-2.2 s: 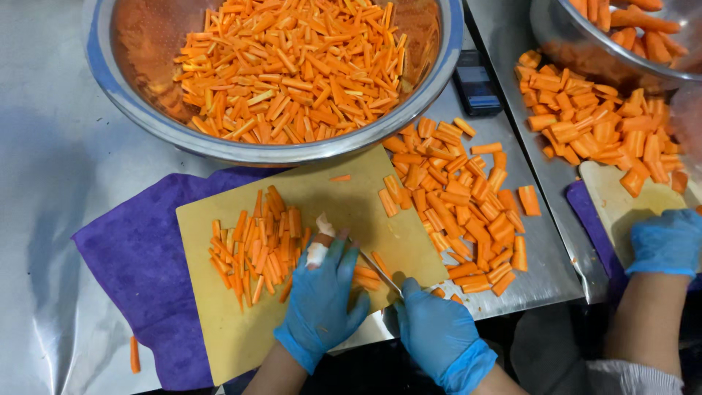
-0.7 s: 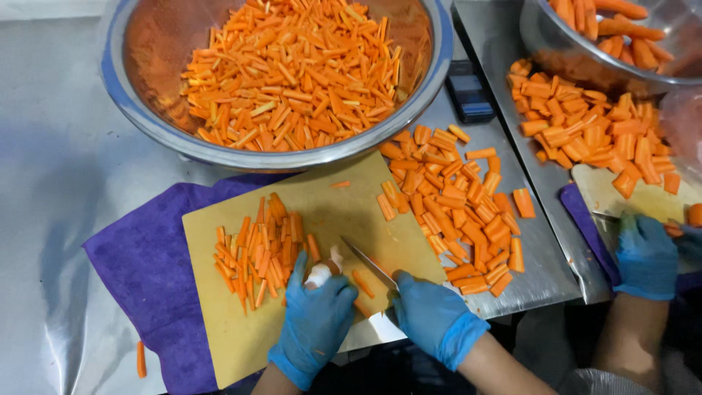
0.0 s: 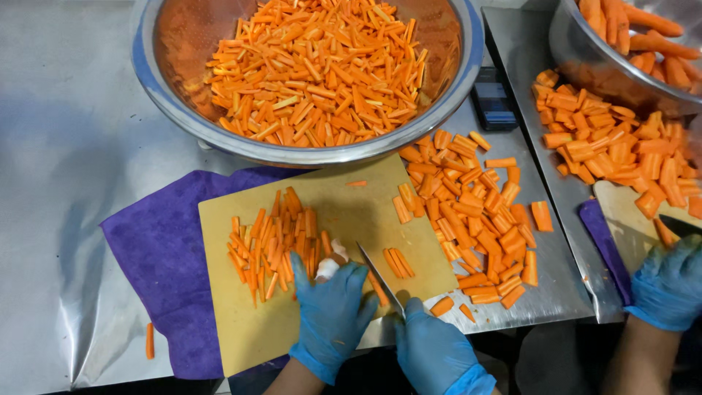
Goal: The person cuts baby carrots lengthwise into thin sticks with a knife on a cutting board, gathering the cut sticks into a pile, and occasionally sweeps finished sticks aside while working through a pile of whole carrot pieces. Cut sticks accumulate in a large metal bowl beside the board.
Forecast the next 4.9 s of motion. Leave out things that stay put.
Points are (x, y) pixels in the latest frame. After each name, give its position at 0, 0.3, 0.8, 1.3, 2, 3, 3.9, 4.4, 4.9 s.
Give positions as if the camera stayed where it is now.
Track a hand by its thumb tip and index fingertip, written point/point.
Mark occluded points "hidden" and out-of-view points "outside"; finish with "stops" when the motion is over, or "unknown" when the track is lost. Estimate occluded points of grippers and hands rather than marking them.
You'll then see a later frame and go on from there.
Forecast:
kitchen knife: (383, 284) (388, 296) (384, 298) (455, 197) (386, 268) (383, 288) (430, 225) (401, 262) (408, 286)
carrot slab: hidden hidden hidden hidden hidden hidden (424, 245) (395, 274) (399, 276)
left hand: (375, 296)/(364, 271) (376, 299)/(363, 257) (377, 304)/(365, 254) (385, 285)/(388, 281) (366, 285)/(352, 250) (376, 298)/(365, 246) (384, 280)/(380, 282) (383, 289)/(369, 232) (396, 292)/(391, 240)
right hand: (401, 327)/(410, 313) (402, 333)/(411, 323) (400, 328)/(403, 318) (448, 235)/(466, 224) (396, 302)/(410, 291) (405, 327)/(406, 306) (430, 262)/(443, 249) (633, 228)/(653, 217) (683, 235)/outside

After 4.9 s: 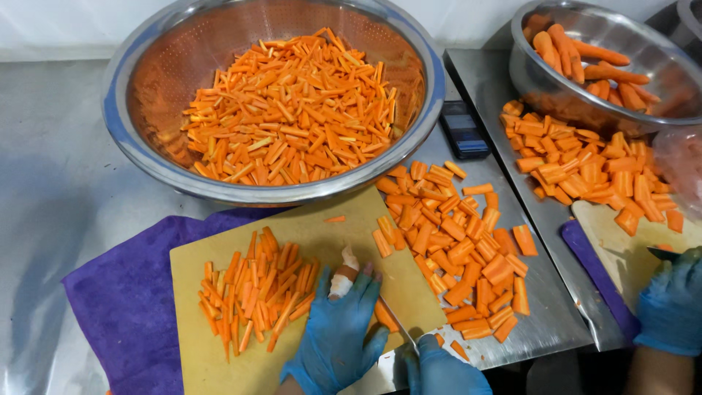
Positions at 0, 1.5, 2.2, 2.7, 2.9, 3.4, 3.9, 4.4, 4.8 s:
kitchen knife: (399, 325) (382, 309) (463, 257) (415, 260) (377, 313) (390, 309) (390, 323) (390, 325) (385, 317)
carrot slab: hidden hidden hidden (423, 297) (381, 306) (382, 310) (384, 315) (384, 311) (383, 309)
left hand: (383, 332)/(374, 277) (374, 332)/(359, 268) (407, 359)/(415, 331) (358, 321)/(355, 307) (366, 324)/(355, 297) (383, 338)/(368, 272) (376, 342)/(378, 275) (366, 329)/(369, 272) (368, 332)/(371, 267)
right hand: (664, 250)/(689, 241) (436, 329)/(446, 309) (462, 304)/(479, 295) (417, 307)/(427, 279) (386, 328)/(396, 312) (403, 355)/(411, 329) (396, 359)/(403, 347) (403, 370)/(411, 352) (390, 362)/(401, 339)

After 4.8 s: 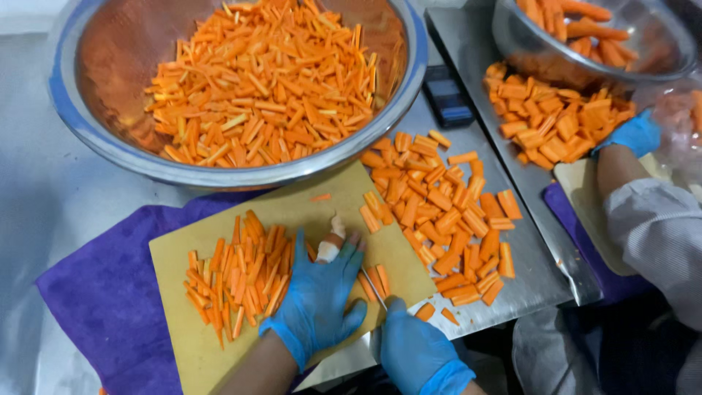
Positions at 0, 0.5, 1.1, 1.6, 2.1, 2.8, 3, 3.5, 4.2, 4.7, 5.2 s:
kitchen knife: (375, 290) (457, 238) (424, 241) (445, 238) (386, 279) (389, 298) (390, 301) (429, 252) (368, 263) (386, 297) (387, 308)
narrow carrot piece: hidden hidden hidden (410, 267) (369, 285) (369, 288) (370, 291) hidden hidden hidden hidden
left hand: (360, 306)/(359, 242) (359, 297)/(362, 294) (343, 279)/(337, 274) (344, 279)/(338, 273) (363, 291)/(342, 224) (357, 290)/(355, 240) (359, 290)/(355, 241) (381, 311)/(399, 269) (353, 292)/(337, 226) (368, 314)/(352, 240) (371, 314)/(360, 245)
right hand: (382, 332)/(392, 309) (459, 296)/(473, 262) (437, 284)/(450, 274) (415, 271)/(426, 269) (408, 324)/(408, 295) (412, 333)/(409, 300) (415, 336)/(415, 313) (447, 297)/(453, 280) (375, 314)/(396, 285) (402, 338)/(407, 306) (401, 347)/(415, 336)

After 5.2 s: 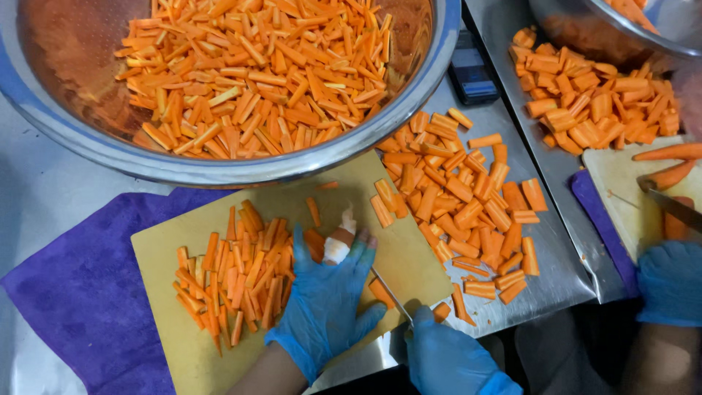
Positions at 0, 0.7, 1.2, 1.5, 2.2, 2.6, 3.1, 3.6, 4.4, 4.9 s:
kitchen knife: (393, 296) (384, 291) (431, 252) (493, 185) (408, 225) (406, 275) (404, 293) (397, 288) (387, 282) (427, 266)
carrot slab: hidden hidden hidden hidden (400, 275) (392, 284) (392, 286) (392, 285) (388, 282) hidden
left hand: (378, 307)/(367, 234) (369, 298)/(360, 235) (385, 304)/(407, 274) (343, 258)/(336, 259) (324, 241)/(323, 242) (386, 297)/(376, 226) (380, 302)/(381, 244) (380, 306)/(374, 239) (377, 302)/(369, 234) (392, 315)/(416, 272)
right hand: (407, 337)/(421, 325) (399, 335)/(410, 310) (449, 297)/(455, 277) (496, 224)/(509, 205) (410, 279)/(423, 281) (424, 330)/(428, 299) (418, 339)/(428, 321) (412, 330)/(421, 324) (400, 328)/(408, 298) (449, 301)/(447, 266)

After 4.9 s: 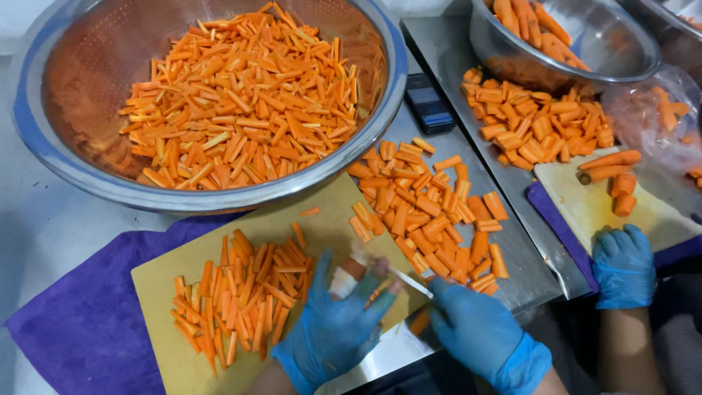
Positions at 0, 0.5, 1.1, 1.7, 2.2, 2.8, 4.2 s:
kitchen knife: (408, 281) (407, 219) (387, 282) (379, 311) (372, 314) (427, 290) (385, 311)
left hand: (378, 328)/(394, 284) (331, 282)/(325, 279) (358, 306)/(340, 239) (367, 320)/(358, 261) (358, 317)/(347, 255) (374, 317)/(378, 310) (371, 322)/(360, 254)
right hand: (430, 312)/(426, 279) (422, 254)/(435, 244) (406, 337)/(408, 309) (396, 344)/(402, 328) (397, 352)/(402, 340) (464, 308)/(459, 290) (396, 350)/(398, 317)

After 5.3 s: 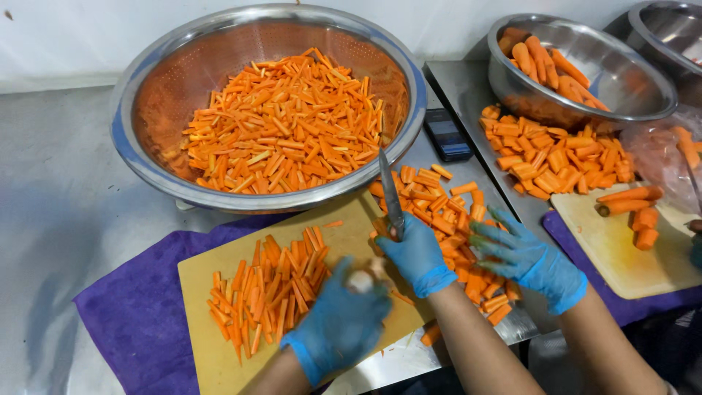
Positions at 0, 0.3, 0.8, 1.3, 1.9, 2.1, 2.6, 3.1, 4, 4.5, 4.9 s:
kitchen knife: (391, 194) (375, 224) (363, 260) (353, 281) (398, 322) (396, 326) (387, 323) (382, 325) (371, 284) (401, 327) (402, 333)
pale carrot slab: (393, 270) (393, 270) (393, 270) (393, 270) (393, 270) (393, 270) (393, 270) (393, 270) (381, 303) (382, 304) hidden
left hand: (377, 324)/(383, 307) (380, 326)/(385, 294) (330, 285)/(320, 262) (340, 293)/(328, 271) (369, 318)/(365, 260) (369, 321)/(361, 262) (370, 327)/(358, 270) (365, 328)/(356, 271) (342, 292)/(329, 265) (378, 331)/(374, 270) (381, 322)/(404, 299)
right hand: (378, 241)/(394, 234) (381, 250)/(385, 229) (395, 276)/(392, 268) (374, 308)/(384, 291) (420, 363)/(419, 335) (417, 362)/(418, 336) (404, 363)/(412, 340) (401, 362)/(408, 343) (385, 320)/(400, 301) (417, 367)/(423, 348) (410, 357)/(406, 332)

